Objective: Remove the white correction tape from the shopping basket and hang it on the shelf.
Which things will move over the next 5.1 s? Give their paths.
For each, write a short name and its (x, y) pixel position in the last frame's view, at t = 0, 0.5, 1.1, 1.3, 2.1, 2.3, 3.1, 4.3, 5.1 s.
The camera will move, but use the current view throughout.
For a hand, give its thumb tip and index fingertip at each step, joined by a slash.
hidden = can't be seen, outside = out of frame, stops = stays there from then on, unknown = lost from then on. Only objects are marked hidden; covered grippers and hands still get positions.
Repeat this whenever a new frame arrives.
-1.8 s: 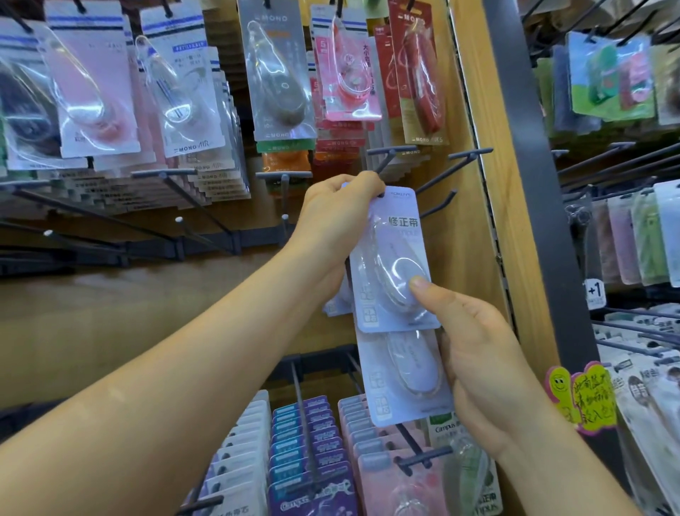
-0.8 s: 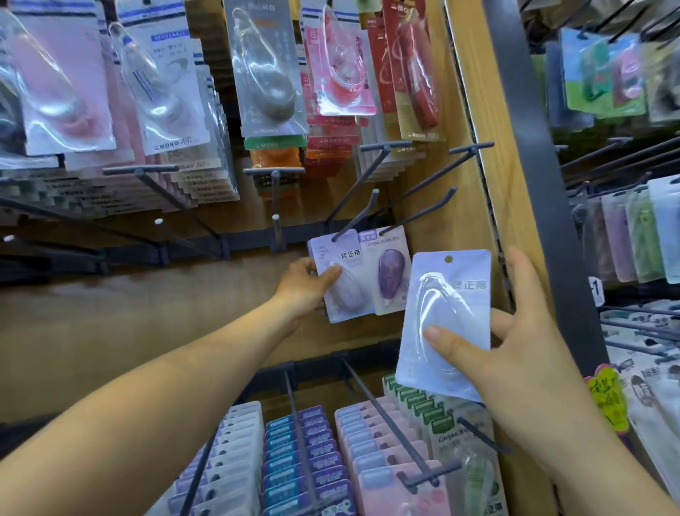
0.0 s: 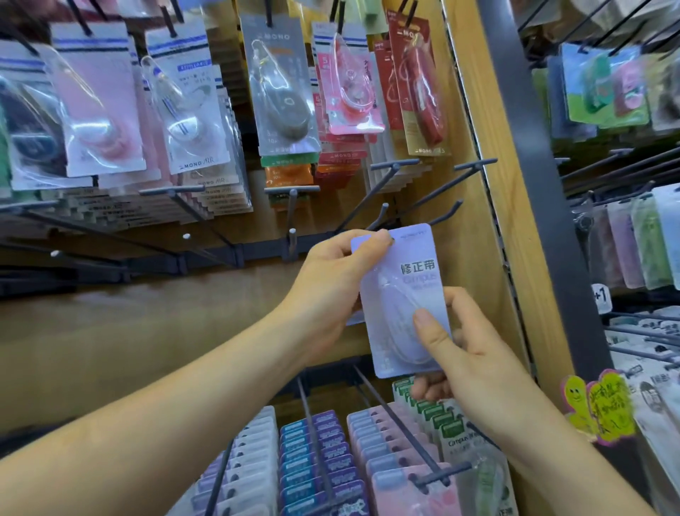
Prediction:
white correction tape in lavender pack: (404, 300) (402, 269) (412, 272) (412, 274) (345, 284) (354, 282) hidden hidden hidden
left hand: (385, 233)/(397, 250) (388, 197)/(391, 200) (375, 202)/(391, 206) (366, 238)/(375, 233) (327, 261)/(327, 276) (335, 262)/(330, 274) unknown
right hand: (414, 307)/(406, 303) (431, 293)/(405, 300) (454, 280)/(423, 303) (457, 270)/(438, 314) (414, 335)/(407, 340) (411, 338)/(399, 333) unknown

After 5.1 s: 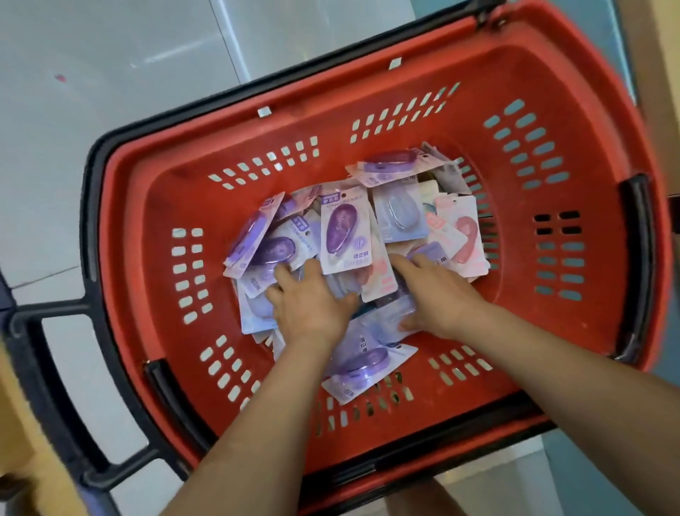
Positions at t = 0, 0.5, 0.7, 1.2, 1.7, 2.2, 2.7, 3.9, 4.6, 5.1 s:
white correction tape in lavender pack: hidden hidden hidden (300, 268) (340, 257) (325, 209) hidden hidden hidden hidden
white correction tape in lavender pack: hidden hidden hidden (508, 275) (424, 284) (463, 272) hidden hidden hidden hidden
left hand: (357, 292)/(317, 269) (355, 299)/(329, 264) (353, 290)/(325, 259) (316, 323)/(295, 293) (358, 346)/(367, 236) (322, 350)/(338, 213) unknown
right hand: (400, 325)/(387, 263) (412, 306)/(400, 276) (406, 310)/(401, 285) (489, 286)/(479, 250) (412, 266)/(429, 178) (456, 245)/(450, 196) unknown

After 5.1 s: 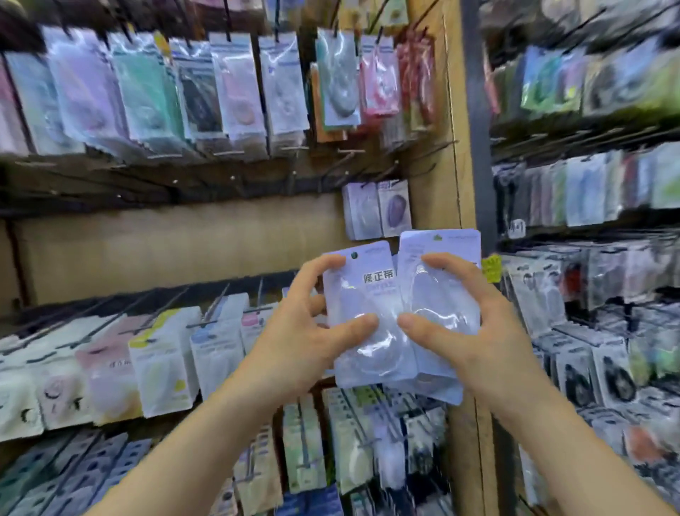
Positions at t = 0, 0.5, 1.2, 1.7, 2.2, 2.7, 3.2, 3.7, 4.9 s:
white correction tape in lavender pack: (369, 313) (374, 213) (395, 193) (386, 200) (368, 205) (372, 194) hidden hidden hidden
white correction tape in lavender pack: (441, 300) (429, 243) (441, 230) (440, 220) (412, 226) (403, 216) (384, 203) (394, 192) (365, 205)
white correction tape in lavender pack: hidden hidden hidden hidden hidden hidden (442, 208) (457, 204) (446, 207)
white correction tape in lavender pack: hidden hidden (429, 271) (431, 264) (405, 267) (392, 262) (408, 263) (425, 264) (430, 268)
left hand: (377, 321)/(352, 264) (373, 225)/(368, 176) (397, 200)/(388, 155) (387, 199)/(373, 165) (367, 214)/(354, 187) (414, 216)/(405, 198) (384, 190)/(389, 194) (397, 177)/(395, 177) (363, 215)/(359, 184)
right hand: (400, 325)/(415, 262) (400, 256)/(416, 213) (420, 234)/(434, 204) (417, 224)/(435, 187) (395, 234)/(405, 209) (386, 230)/(400, 200) (413, 245)/(418, 207) (422, 241)/(436, 199) (418, 242)/(426, 208)

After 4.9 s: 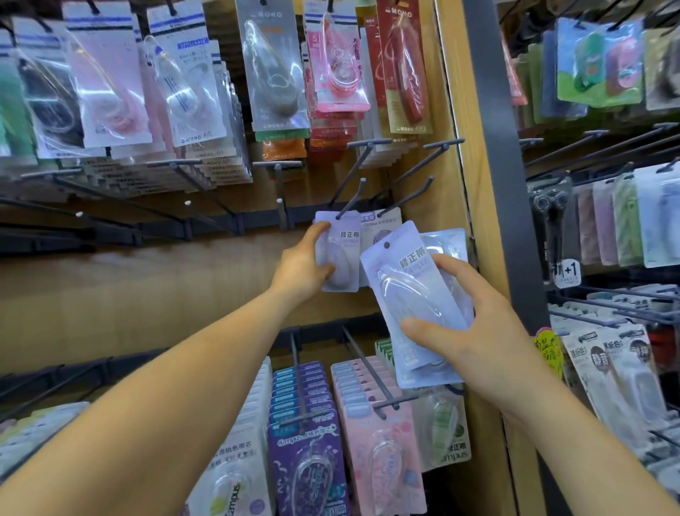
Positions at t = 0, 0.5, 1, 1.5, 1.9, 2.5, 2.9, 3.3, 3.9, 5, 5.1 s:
white correction tape in lavender pack: (412, 293) (375, 285) (365, 254) (376, 246) (383, 237) (350, 252) (340, 253) (334, 233) (334, 233) hidden hidden
white correction tape in lavender pack: (449, 257) (429, 265) (388, 319) (391, 312) (395, 306) (423, 293) (417, 276) (400, 282) (369, 300) (374, 259) (377, 250)
white correction tape in lavender pack: (427, 372) (405, 369) (384, 350) (385, 342) (393, 339) (408, 360) (416, 355) (431, 369) (431, 276) (405, 336) (405, 331)
left hand: (335, 265)/(328, 222) (369, 207)/(382, 226) (377, 167)/(376, 176) (366, 160)/(370, 174) (367, 170)/(373, 184) (353, 227)/(329, 207) (343, 236)/(324, 237) (362, 222)/(365, 231) (351, 290)/(352, 279) (376, 186)/(379, 188) (371, 179)/(374, 181)
right hand: (403, 320)/(414, 261) (386, 315)/(389, 270) (388, 265)/(378, 253) (399, 251)/(376, 249) (401, 240)/(390, 249) (406, 309)/(407, 277) (410, 308)/(458, 228) (402, 313)/(393, 281) (427, 262)/(429, 270) (386, 281)/(370, 269) (392, 271)/(372, 259)

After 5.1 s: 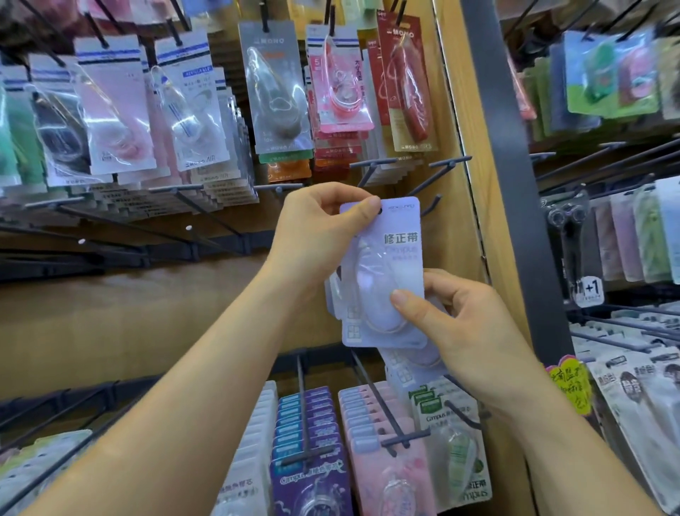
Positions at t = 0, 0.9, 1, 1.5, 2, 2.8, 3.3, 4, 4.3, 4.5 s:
white correction tape in lavender pack: (382, 272) (367, 268) (359, 270) (358, 270) hidden hidden hidden hidden hidden hidden
white correction tape in lavender pack: (414, 362) (412, 313) (422, 298) (415, 300) (391, 274) (373, 268) (361, 268) (366, 345) hidden hidden
left hand: (376, 199)/(378, 201) (376, 256)/(362, 208) (369, 259)/(356, 220) (368, 268)/(349, 246) (365, 215)/(375, 222) (346, 250)/(356, 246) (340, 258)/(340, 262) (175, 472)/(215, 460) unknown
right hand: (398, 296)/(378, 283) (394, 283)/(386, 291) (417, 294)/(411, 267) (418, 304)/(419, 277) (410, 278)/(393, 275) (405, 286)/(393, 303) (413, 335)/(392, 321) outside outside unknown

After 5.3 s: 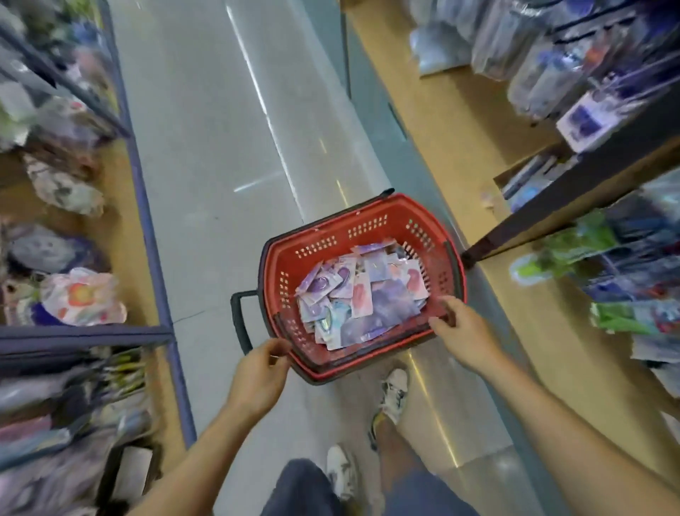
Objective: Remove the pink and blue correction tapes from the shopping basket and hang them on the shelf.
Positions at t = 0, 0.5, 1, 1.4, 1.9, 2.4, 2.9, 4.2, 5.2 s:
pink correction tape pack: (361, 295) (361, 295) (358, 299) (359, 288) (352, 282) (320, 277) (353, 273) outside hidden
bunch of pink correction tape packs: (412, 279) (412, 279) (401, 277) (428, 275) (406, 292) (405, 294) (392, 282) outside hidden
blue correction tape pack: hidden hidden hidden (397, 285) (376, 300) (341, 293) (357, 308) outside hidden
blue correction tape pack: hidden hidden hidden (389, 245) (375, 254) (354, 267) hidden hidden hidden
left hand: (281, 362)/(294, 349) (360, 301)/(360, 292) (366, 300)/(343, 278) (362, 289)/(365, 285) (355, 276)/(361, 277) (326, 269)/(326, 270) (357, 262)/(355, 260) outside unknown
right hand: (434, 327)/(430, 310) (401, 281)/(413, 274) (386, 285)/(392, 281) (413, 265)/(416, 254) (396, 277)/(398, 268) (399, 278)/(415, 265) (384, 274)/(392, 242) outside unknown

